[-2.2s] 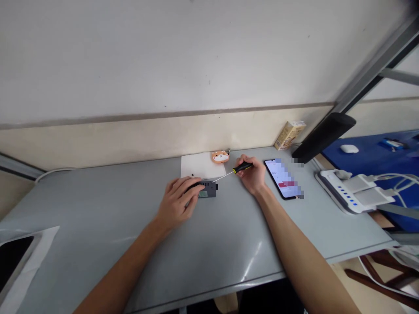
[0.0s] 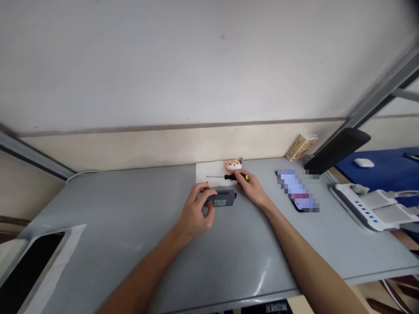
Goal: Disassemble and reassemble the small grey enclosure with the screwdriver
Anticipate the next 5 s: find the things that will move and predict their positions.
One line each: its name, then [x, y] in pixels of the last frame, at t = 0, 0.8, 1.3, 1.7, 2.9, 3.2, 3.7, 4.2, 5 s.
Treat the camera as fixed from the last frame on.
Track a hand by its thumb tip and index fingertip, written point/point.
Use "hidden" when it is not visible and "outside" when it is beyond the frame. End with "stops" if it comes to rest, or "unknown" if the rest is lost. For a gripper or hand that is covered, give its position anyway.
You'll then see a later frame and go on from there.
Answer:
black and yellow screwdriver: [231, 177] [242, 173] [245, 175] [241, 180] [238, 177] [232, 179] [237, 176] [263, 176] [260, 179]
grey enclosure base: [221, 199] [226, 202] [225, 198] [225, 197] [225, 197] [224, 197] [226, 198] stops
left hand: [210, 202]/[217, 194] [220, 216]/[223, 194] [212, 194]/[215, 197] [208, 190]/[214, 190] [203, 199]/[214, 194] [204, 199]/[215, 195] [205, 197]/[216, 195] [222, 204]/[235, 197] [222, 203]/[235, 194]
right hand: [236, 172]/[231, 175] [249, 166]/[242, 170] [252, 166]/[247, 172] [246, 169]/[242, 176] [247, 168]/[241, 173] [238, 171]/[233, 177] [247, 167]/[239, 173] [272, 168]/[271, 173] [268, 169]/[267, 175]

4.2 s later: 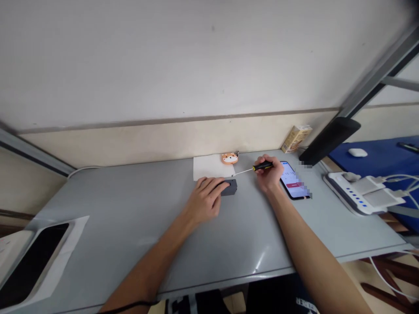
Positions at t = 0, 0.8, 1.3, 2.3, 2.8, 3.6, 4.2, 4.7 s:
black and yellow screwdriver: [258, 167] [255, 169] [257, 167] [265, 170] [252, 196] [252, 193] [235, 198] [236, 195]
grey enclosure base: [225, 188] [224, 189] [225, 188] [221, 196] [222, 200] stops
left hand: [218, 193]/[230, 187] [218, 193]/[230, 184] [220, 194]/[231, 183] [209, 186]/[209, 182] [207, 184]/[212, 183] [196, 182]/[204, 183] [204, 187]/[211, 190] [207, 188]/[212, 191]
right hand: [266, 158]/[266, 163] [262, 159]/[261, 165] [264, 159]/[264, 163] [275, 158]/[267, 168] [254, 181]/[252, 196] [255, 178]/[252, 193] [236, 185]/[233, 198] [240, 178]/[237, 192]

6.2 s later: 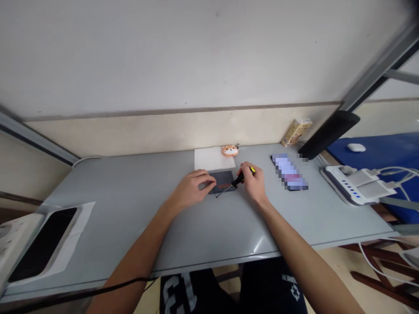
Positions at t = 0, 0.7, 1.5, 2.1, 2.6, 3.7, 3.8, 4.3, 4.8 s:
black and yellow screwdriver: [239, 180] [248, 174] [250, 171] [253, 170] [236, 168] [241, 165] [246, 164] [245, 175] [245, 179]
grey enclosure base: [222, 188] [223, 188] [223, 188] [221, 187] [219, 197] [219, 197] [220, 198] [212, 198] [214, 197]
grey enclosure cover with orange lettering: [221, 181] [222, 180] [222, 180] [221, 181] [221, 192] [221, 192] [222, 192] [213, 192] [215, 191]
left hand: [214, 183]/[216, 184] [221, 192]/[223, 192] [202, 163]/[202, 163] [217, 190]/[220, 177] [202, 176]/[210, 179] [202, 168]/[203, 168] [214, 179]/[214, 174] [211, 184]/[220, 179] [213, 180]/[221, 181]
right hand: [243, 164]/[241, 176] [256, 159]/[250, 169] [259, 158]/[253, 166] [263, 158]/[257, 165] [243, 159]/[238, 168] [252, 156]/[244, 164] [259, 154]/[250, 162] [254, 159]/[248, 171] [250, 163]/[246, 175]

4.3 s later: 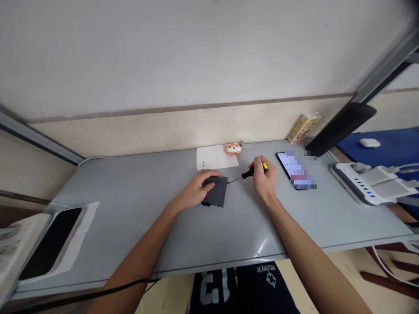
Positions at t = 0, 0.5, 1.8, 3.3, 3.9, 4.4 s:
black and yellow screwdriver: [248, 174] [249, 178] [255, 166] [240, 183] [243, 181] [233, 178]
grey enclosure base: [214, 197] [217, 197] [209, 194] [216, 188] [218, 188] [220, 187]
grey enclosure cover with orange lettering: [215, 191] [217, 191] [210, 188] [236, 182] [244, 178] [241, 179]
left hand: [213, 183]/[222, 178] [215, 180]/[223, 180] [208, 163]/[209, 163] [221, 200]/[222, 173] [216, 196]/[219, 175] [207, 178]/[210, 182]
right hand: [258, 157]/[252, 170] [254, 161]/[249, 174] [266, 155]/[259, 162] [246, 173]/[241, 184] [254, 168]/[247, 179] [240, 168]/[235, 176]

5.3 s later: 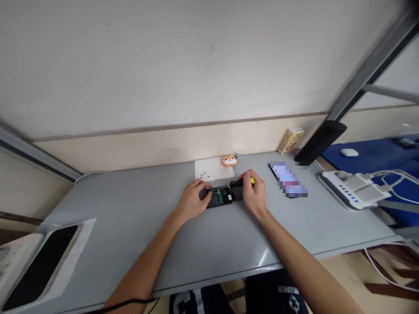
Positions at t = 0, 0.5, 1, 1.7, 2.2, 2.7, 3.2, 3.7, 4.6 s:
black and yellow screwdriver: [236, 184] [237, 183] [239, 181] [241, 179] [249, 173] [250, 173] [252, 173] [257, 173] [251, 174]
green circuit board: [222, 195] [221, 195] [221, 195] [221, 195] [218, 194] [219, 193] [220, 195] [216, 186] [230, 217]
left hand: [210, 192]/[213, 189] [213, 194]/[215, 188] [215, 190]/[216, 189] [216, 188]/[216, 190] [217, 174]/[218, 175] [220, 192]/[221, 178] [222, 200]/[224, 183] [221, 194]/[216, 177] [206, 192]/[208, 192]
right hand: [245, 172]/[240, 182] [246, 171]/[240, 180] [251, 169]/[244, 178] [253, 168]/[245, 176] [264, 165]/[253, 169] [265, 165]/[255, 169] [266, 165]/[258, 169] [270, 166]/[263, 169] [266, 163]/[257, 169]

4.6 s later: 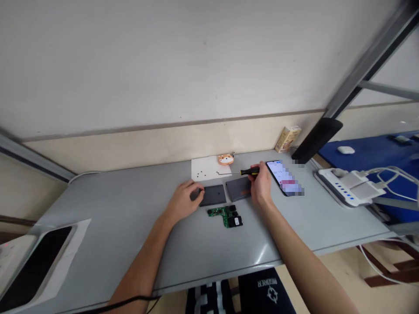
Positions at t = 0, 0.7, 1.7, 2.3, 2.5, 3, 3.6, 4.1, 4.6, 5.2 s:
black and yellow screwdriver: [247, 172] [236, 169] [245, 160] [256, 159] [248, 159] [234, 175] stops
left hand: [202, 191]/[204, 191] [196, 189]/[198, 190] [234, 223]/[236, 209] [193, 182]/[196, 178] [194, 183]/[197, 179] stops
right hand: [262, 161]/[253, 167] [247, 159]/[239, 165] [260, 146]/[250, 156] [261, 146]/[259, 156] [239, 159]/[244, 164] [229, 186]/[230, 180] stops

